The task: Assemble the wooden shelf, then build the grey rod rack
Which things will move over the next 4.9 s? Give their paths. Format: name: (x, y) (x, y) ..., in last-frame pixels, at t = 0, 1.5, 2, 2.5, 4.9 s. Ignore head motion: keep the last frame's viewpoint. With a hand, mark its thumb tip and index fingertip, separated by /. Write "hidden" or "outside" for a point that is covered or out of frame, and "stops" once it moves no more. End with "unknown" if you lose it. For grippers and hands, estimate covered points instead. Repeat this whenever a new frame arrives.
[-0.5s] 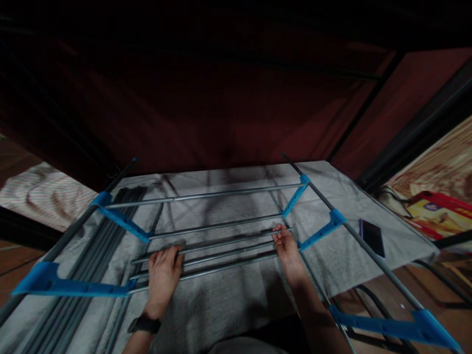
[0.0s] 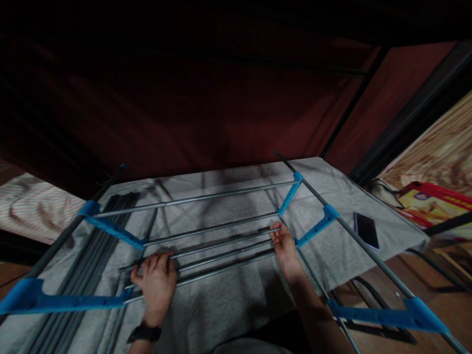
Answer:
grey metal rod: (208, 247) (222, 245) stops
left hand: (169, 261)/(171, 254) (129, 264)/(129, 261) (130, 264)/(121, 269) (128, 266)/(126, 266) (121, 267)/(131, 262)
right hand: (281, 225)/(281, 226) (284, 229)/(289, 225) (285, 230)/(291, 232) (284, 228)/(288, 229) (289, 228)/(289, 228)

